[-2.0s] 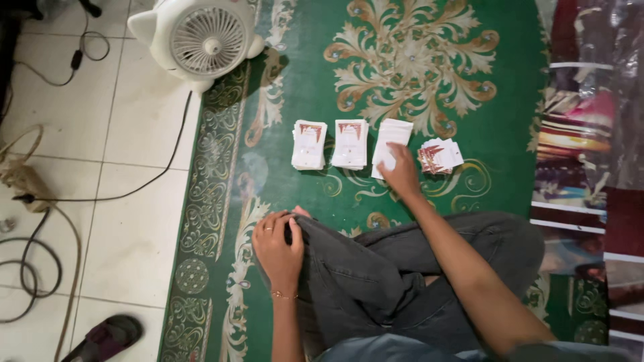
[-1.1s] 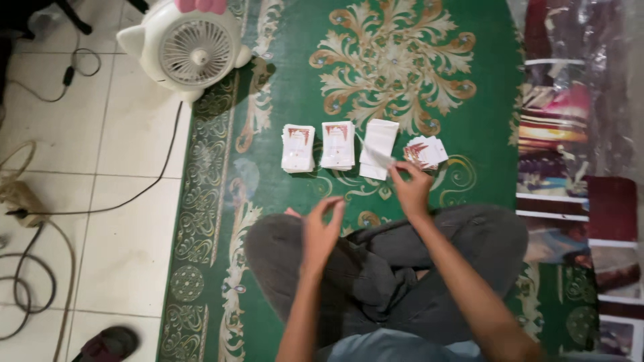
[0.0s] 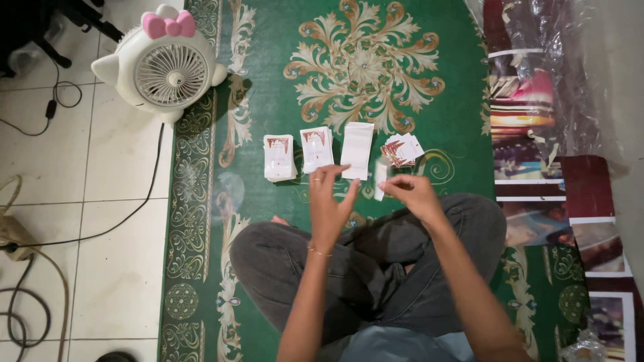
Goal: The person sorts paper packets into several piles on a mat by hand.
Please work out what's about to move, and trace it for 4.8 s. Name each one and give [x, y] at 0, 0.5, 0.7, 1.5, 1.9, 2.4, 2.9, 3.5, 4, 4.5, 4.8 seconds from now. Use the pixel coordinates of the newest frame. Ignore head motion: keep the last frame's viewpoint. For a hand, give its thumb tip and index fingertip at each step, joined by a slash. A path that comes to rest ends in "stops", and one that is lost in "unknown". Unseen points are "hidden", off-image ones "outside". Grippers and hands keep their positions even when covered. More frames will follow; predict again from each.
clear plastic sleeve with white backing: [381, 178] [384, 173] [383, 174] [371, 189] [366, 188] [363, 197] [365, 204] [367, 204] [366, 208] [372, 205] [364, 208]
white card with red ornament: [404, 150] [404, 150] [404, 150] [404, 150] [404, 150] [404, 150] [404, 150] [405, 151] [407, 151] [395, 176] [384, 186]
left hand: [356, 181]/[350, 165] [368, 189]/[371, 187] [370, 191]/[369, 189] [352, 184]/[327, 183] [348, 187]/[329, 168] [373, 223]/[376, 182] [374, 221]/[375, 186] [374, 223]/[371, 191] [374, 226]/[372, 194] [388, 227]/[382, 188] [381, 228]/[372, 191]
right hand: [379, 190]/[380, 185] [371, 193]/[376, 190] [372, 194]/[378, 197] [381, 191]/[380, 181] [384, 193]/[383, 183] [373, 205]/[375, 194] [370, 211]/[370, 194] [413, 152]/[420, 149] [421, 149]/[427, 152] [411, 178]/[415, 175] [398, 190]/[406, 178]

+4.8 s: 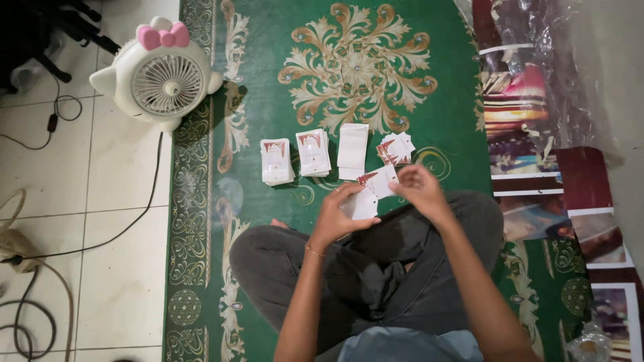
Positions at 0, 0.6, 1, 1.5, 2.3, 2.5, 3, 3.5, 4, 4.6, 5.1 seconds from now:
clear plastic sleeve with white backing: [359, 205] [355, 202] [352, 193] [353, 192] [354, 194] [356, 199] [359, 201] [360, 207] [358, 204] [357, 195] [355, 194]
white card with red ornament: [378, 183] [382, 185] [384, 183] [384, 186] [384, 193] [387, 194] [384, 196] [382, 201] [383, 197] [388, 192] [382, 191]
left hand: [377, 224]/[366, 188] [371, 222]/[362, 186] [369, 212]/[359, 177] [369, 213]/[361, 172] [371, 214]/[366, 174] [374, 220]/[373, 181] [378, 221]/[376, 184] [376, 231]/[378, 187] [375, 234]/[375, 179] [373, 219]/[370, 172] [372, 216]/[367, 173]
right hand: [393, 187]/[400, 175] [384, 202]/[376, 186] [389, 202]/[385, 164] [389, 202]/[380, 179] [386, 204]/[379, 185] [385, 208]/[379, 188] [383, 211]/[378, 186] [379, 219]/[371, 191] [385, 200]/[384, 180] [386, 194]/[391, 186] [402, 191]/[404, 188]

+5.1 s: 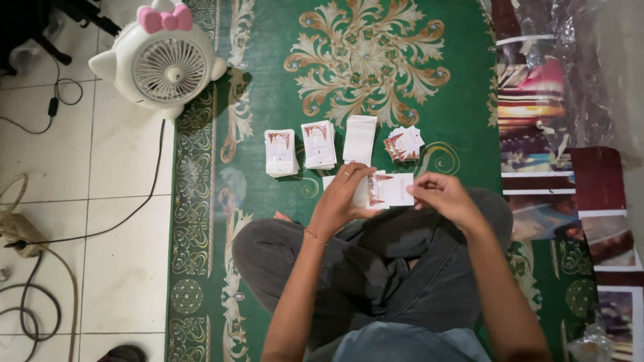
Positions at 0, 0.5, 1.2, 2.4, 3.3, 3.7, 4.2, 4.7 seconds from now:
clear plastic sleeve with white backing: [362, 192] [373, 190] [382, 187] [378, 191] [325, 140] [317, 141] stops
white card with red ornament: [390, 190] [380, 189] [385, 188] [374, 194] [325, 146] [318, 146] stops
left hand: [378, 215]/[375, 171] [393, 226]/[384, 165] [355, 187]/[353, 177] [367, 206]/[362, 203] [319, 210]/[324, 203] [317, 212]/[327, 205] stops
right hand: [410, 189]/[412, 186] [398, 191]/[400, 186] [400, 194]/[399, 179] [401, 183]/[404, 175] [340, 146]/[340, 144] [335, 143]/[340, 140] [360, 164]/[358, 160] [355, 156]/[357, 153]

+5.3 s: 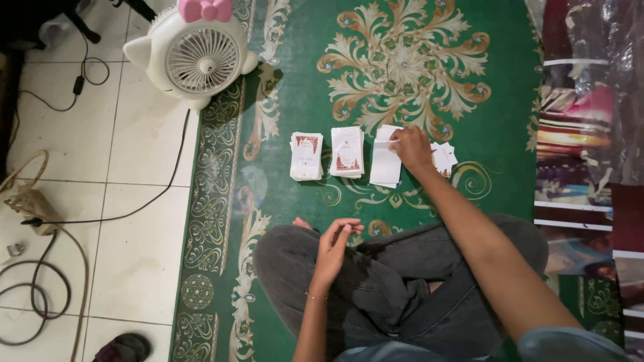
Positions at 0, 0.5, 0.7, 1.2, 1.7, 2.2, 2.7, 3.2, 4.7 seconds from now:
clear plastic sleeve with white backing: [386, 154] [388, 156] [388, 156] [392, 179] [413, 184] [405, 193] [405, 191] [397, 188] [397, 208]
left hand: [349, 224]/[360, 220] [348, 224]/[359, 219] [348, 223]/[359, 218] [400, 196]/[399, 190] [404, 201]/[402, 197] [405, 201]/[403, 201] [402, 201]/[395, 200] [398, 200]/[392, 199] [389, 206]/[383, 180]
right hand: [393, 147]/[394, 142] [398, 145]/[399, 141] [399, 145]/[400, 141] [412, 187]/[417, 177] [401, 209]/[406, 201] [405, 205]/[413, 207] [417, 198]/[424, 203] [411, 202]/[401, 192] [414, 210]/[411, 204]

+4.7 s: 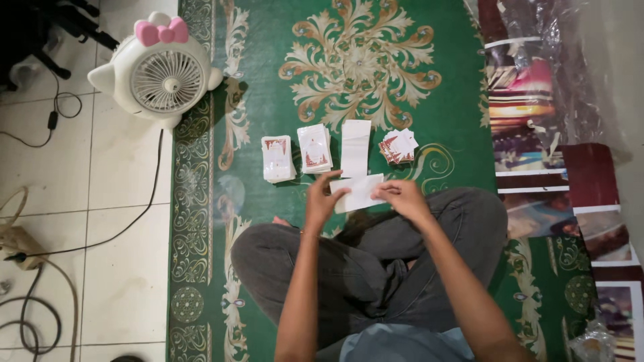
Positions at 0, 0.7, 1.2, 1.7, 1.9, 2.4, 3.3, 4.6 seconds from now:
white card with red ornament: [399, 145] [399, 145] [399, 145] [400, 145] [399, 145] [397, 147] [378, 180] [387, 191]
left hand: [353, 192]/[344, 169] [372, 210]/[370, 173] [376, 214]/[371, 177] [372, 208]/[364, 176] [372, 210]/[362, 177] [374, 212]/[365, 177] [372, 218]/[362, 184] [370, 212]/[363, 173]
right hand: [377, 193]/[375, 188] [377, 191]/[373, 186] [383, 189]/[370, 185] [407, 139]/[414, 135] [403, 144]/[419, 138] [410, 144]/[414, 141] [379, 193]/[370, 163] [390, 203]/[379, 179]

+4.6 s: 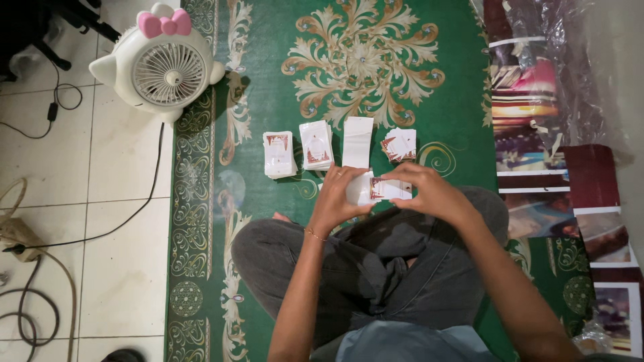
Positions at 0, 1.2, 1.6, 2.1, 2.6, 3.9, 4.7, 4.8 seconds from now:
clear plastic sleeve with white backing: [358, 189] [359, 198] [367, 193] [368, 185] [375, 185] [360, 200] [283, 146] [283, 141]
white card with red ornament: [390, 188] [384, 194] [381, 192] [376, 185] [380, 185] [358, 199] [278, 143] [278, 138]
left hand: [373, 209]/[367, 169] [372, 221]/[377, 178] [381, 217]/[378, 171] [377, 200]/[349, 154] [349, 187]/[347, 180] [343, 191]/[339, 185] [255, 230]/[254, 228] [254, 230]/[254, 228]
right hand: [393, 201]/[382, 176] [388, 213]/[385, 174] [400, 189]/[397, 186] [392, 185]/[396, 181] [392, 189]/[392, 178] [381, 196]/[383, 193] [294, 150]/[295, 148] [293, 130]/[296, 129]

